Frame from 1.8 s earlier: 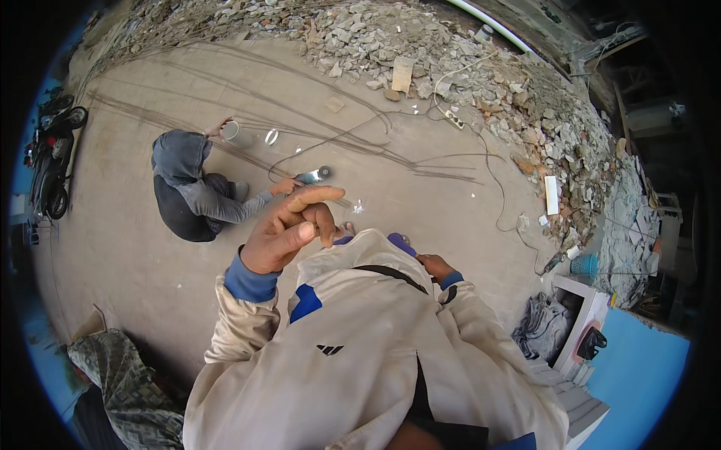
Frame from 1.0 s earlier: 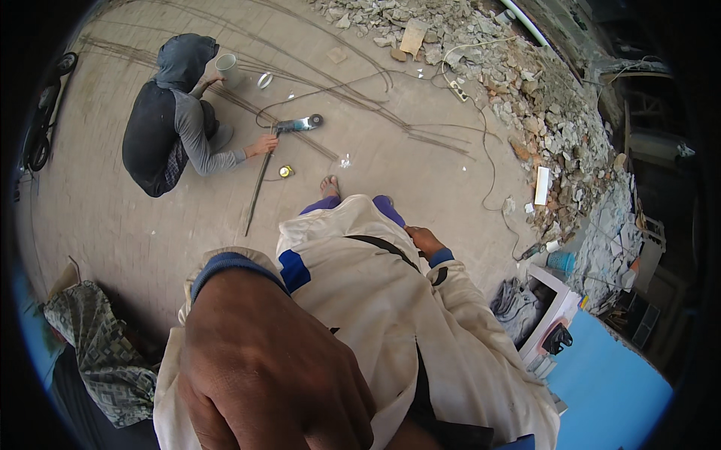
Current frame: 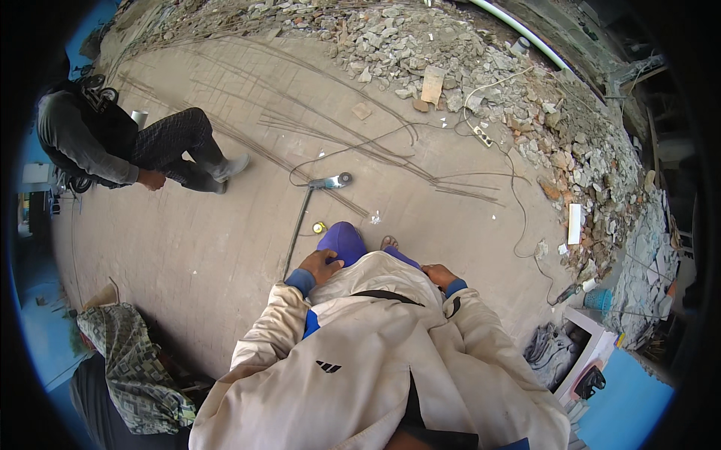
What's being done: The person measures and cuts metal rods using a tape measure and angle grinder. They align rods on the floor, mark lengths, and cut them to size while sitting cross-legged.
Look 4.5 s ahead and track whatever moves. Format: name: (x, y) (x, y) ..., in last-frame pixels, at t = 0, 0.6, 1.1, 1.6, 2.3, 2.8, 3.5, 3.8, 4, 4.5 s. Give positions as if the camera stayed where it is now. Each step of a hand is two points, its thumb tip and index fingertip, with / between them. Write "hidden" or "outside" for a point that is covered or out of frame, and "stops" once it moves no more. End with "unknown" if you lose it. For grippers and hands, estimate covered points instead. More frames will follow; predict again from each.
angle grinder: (331, 181) (331, 181) (331, 181) (332, 186) (385, 154) (436, 175) (461, 157) (465, 161) (470, 159) (460, 156)
left hand: (343, 264)/(333, 255) (325, 242)/(322, 239) (316, 212)/(313, 207) (319, 198)/(322, 185) (382, 170)/(378, 162) (366, 148)/(366, 135) (395, 71)/(388, 66) (329, 157)/(327, 151) (295, 219)/(290, 213) (328, 241)/(317, 230)
right hand: (420, 267)/(417, 270) (397, 253)/(404, 254) (366, 225)/(368, 222) (374, 215)/(375, 213) (379, 168)/(379, 168) (437, 169)/(433, 171) (466, 150)/(463, 151) (470, 154)/(466, 155) (474, 153)/(468, 153) (464, 150)/(459, 159)

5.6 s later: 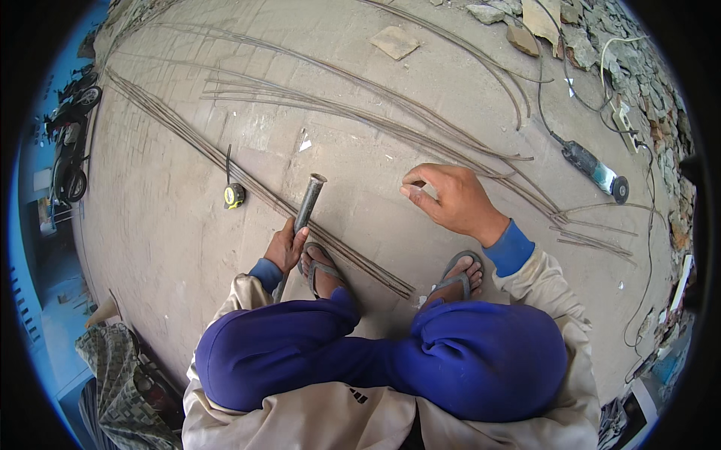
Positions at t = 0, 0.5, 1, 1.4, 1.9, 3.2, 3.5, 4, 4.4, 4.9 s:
yellow tape measure: (233, 196) (233, 196) hidden hidden hidden (221, 62) (231, 63) stops
metal pipe bending tool: (297, 228) (256, 235) (454, 97) (526, 199) (519, 248) (515, 151) (475, 252) (429, 259) (391, 264) (391, 255)
left hand: (308, 229)/(299, 232) (393, 223)/(371, 209) (463, 168)/(466, 151) (378, 140)/(387, 130) (288, 183)/(299, 154) (240, 82)/(243, 61) (299, 108)/(308, 100) (301, 97)/(297, 99) (289, 79)/(286, 87) (283, 69)/(275, 85)
right hand: (405, 196)/(412, 184) (410, 226)/(410, 194) (475, 210)/(485, 217) (497, 318)/(499, 331) (474, 379)/(481, 388) (459, 237)/(455, 240) (400, 289)/(402, 293) (347, 291)/(347, 298) (346, 268)/(343, 282) (366, 255)/(359, 265)

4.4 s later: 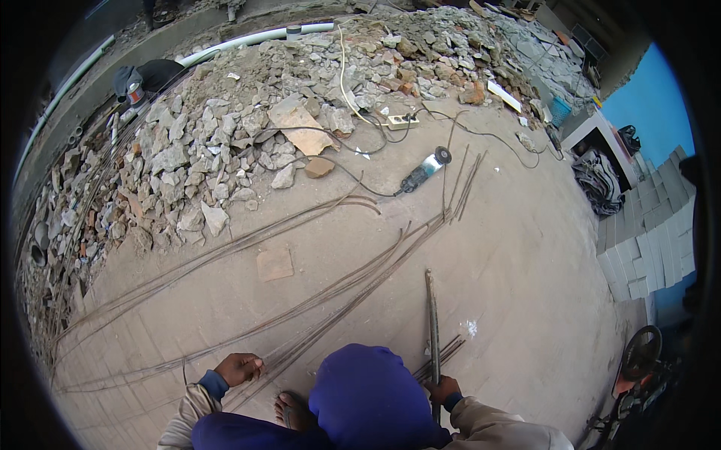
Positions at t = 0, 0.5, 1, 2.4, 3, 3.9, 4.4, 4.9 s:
metal pipe bending tool: (435, 349) (428, 347) (434, 307) (364, 255) (375, 182) (376, 274) (378, 282) (343, 301)
thin steel rod: (257, 366) (256, 361) (226, 303) (162, 230) (177, 234) (190, 242) (196, 245) (204, 260)
left hand: (261, 360)/(263, 367) (255, 359)/(259, 373) (231, 304)/(229, 309) (174, 221)/(172, 216) (186, 228)/(186, 222) (200, 237)/(199, 233) (204, 242)/(204, 238) (213, 255)/(212, 252)
right hand: (425, 383)/(433, 389) (422, 365)/(425, 374) (433, 341)/(437, 353) (358, 243)/(360, 244) (387, 246)/(403, 226) (368, 272)/(376, 249) (371, 276)/(380, 250) (333, 284)/(352, 263)

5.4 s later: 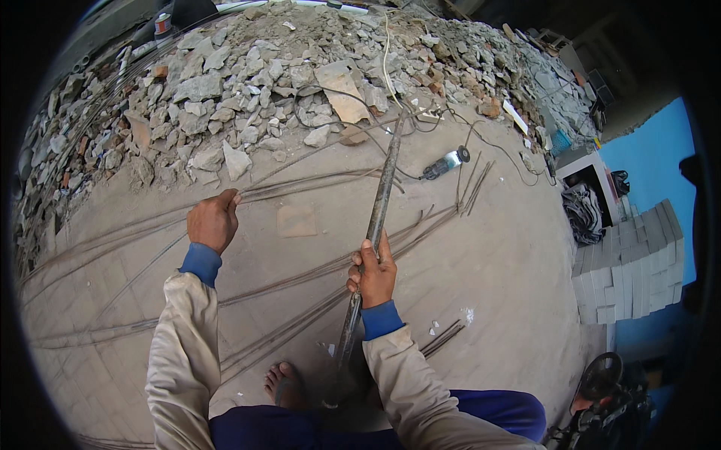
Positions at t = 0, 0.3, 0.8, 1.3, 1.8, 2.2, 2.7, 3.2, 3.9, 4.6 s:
metal pipe bending tool: (370, 254) (439, 240) (511, 216) (486, 246) (481, 237) (468, 237) (461, 240) (471, 234) (468, 242) (463, 241)
thin steel rod: (225, 200) (227, 199) (235, 208) (264, 212) (282, 212) (275, 204) (281, 203) (277, 194) (281, 204) (283, 206)
left hand: (238, 199)/(236, 196) (239, 196)/(236, 193) (233, 212)/(230, 208) (257, 214)/(245, 219) (274, 211)/(263, 221) (267, 202)/(255, 210) (270, 203)/(259, 209) (269, 197)/(253, 212) (271, 207)/(261, 213) (273, 205)/(264, 207)
right hand: (365, 240)/(378, 225) (440, 231)/(441, 215) (516, 221)/(509, 206) (488, 253)/(485, 235) (487, 250)/(482, 235) (470, 246)/(465, 229) (459, 245)/(459, 229) (475, 247)/(472, 230) (469, 252)/(467, 235) (464, 248)/(464, 232)

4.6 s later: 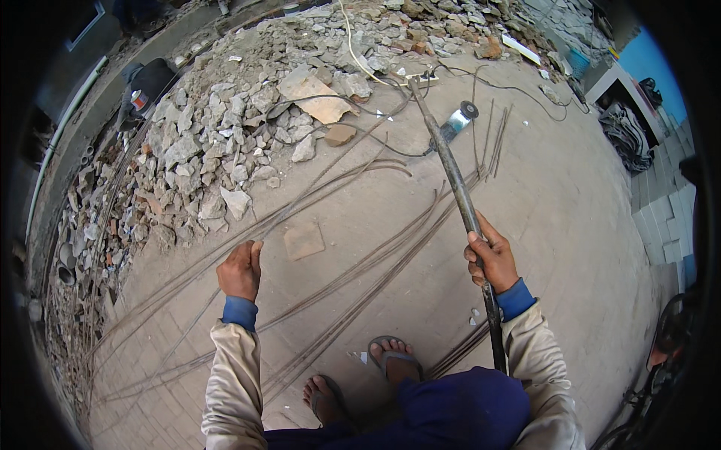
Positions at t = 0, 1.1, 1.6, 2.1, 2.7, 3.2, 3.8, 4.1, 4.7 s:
metal pipe bending tool: (471, 223) (364, 219) (471, 227) (490, 269) (467, 282) (465, 279) (473, 263) (460, 283) (415, 312)
thin steel rod: (251, 250) (232, 243) (263, 257) (318, 294) (316, 307) stops
thin steel rod: hidden hidden hidden hidden (317, 289) (310, 287) (277, 237) (285, 234) (302, 254)
left hand: (259, 242)/(253, 246) (238, 237)/(234, 242) (274, 254)/(270, 259) (320, 297)/(318, 290) (323, 291)/(318, 291) (318, 284)/(312, 295) (287, 233)/(284, 232) (293, 231)/(292, 232) (311, 252)/(310, 253)
right hand: (471, 234)/(472, 210) (354, 209)/(370, 187) (467, 247)/(476, 223) (485, 286)/(494, 269) (467, 303)/(474, 284) (474, 307)/(474, 287) (477, 275)/(474, 251) (444, 266)/(443, 246) (398, 289)/(404, 268)

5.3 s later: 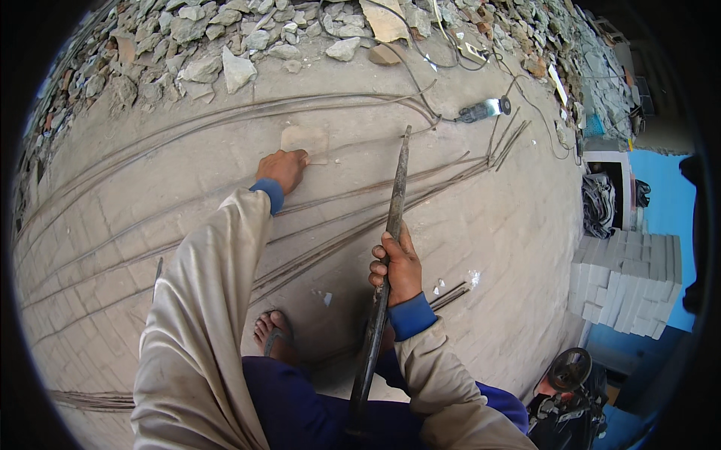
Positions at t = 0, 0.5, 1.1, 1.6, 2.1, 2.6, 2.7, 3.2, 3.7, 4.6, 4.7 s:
metal pipe bending tool: (385, 268) (365, 258) (420, 258) (489, 258) (500, 244) (505, 235) (503, 250) (511, 247) (503, 258) (505, 276) (504, 277)
thin steel rod: (293, 159) (293, 158) (298, 159) (301, 183) (316, 176) (314, 177) (316, 179) (316, 181) (317, 183) stops
left hand: (306, 159)/(303, 161) (304, 160)/(300, 162) (310, 160)/(306, 162) (311, 185)/(304, 189) (329, 180)/(314, 188) (327, 183)/(319, 188) (328, 181)/(320, 188) (329, 184)/(320, 186) (328, 186)/(321, 189) stops
right hand: (384, 237)/(397, 220) (369, 220)/(379, 205) (421, 246)/(421, 230) (487, 241)/(479, 232) (500, 239)/(493, 229) (506, 237)/(501, 225) (498, 237)/(492, 227) (502, 236)/(497, 225) (489, 236)/(487, 226) (515, 287)/(508, 269) (513, 287)/(506, 268)

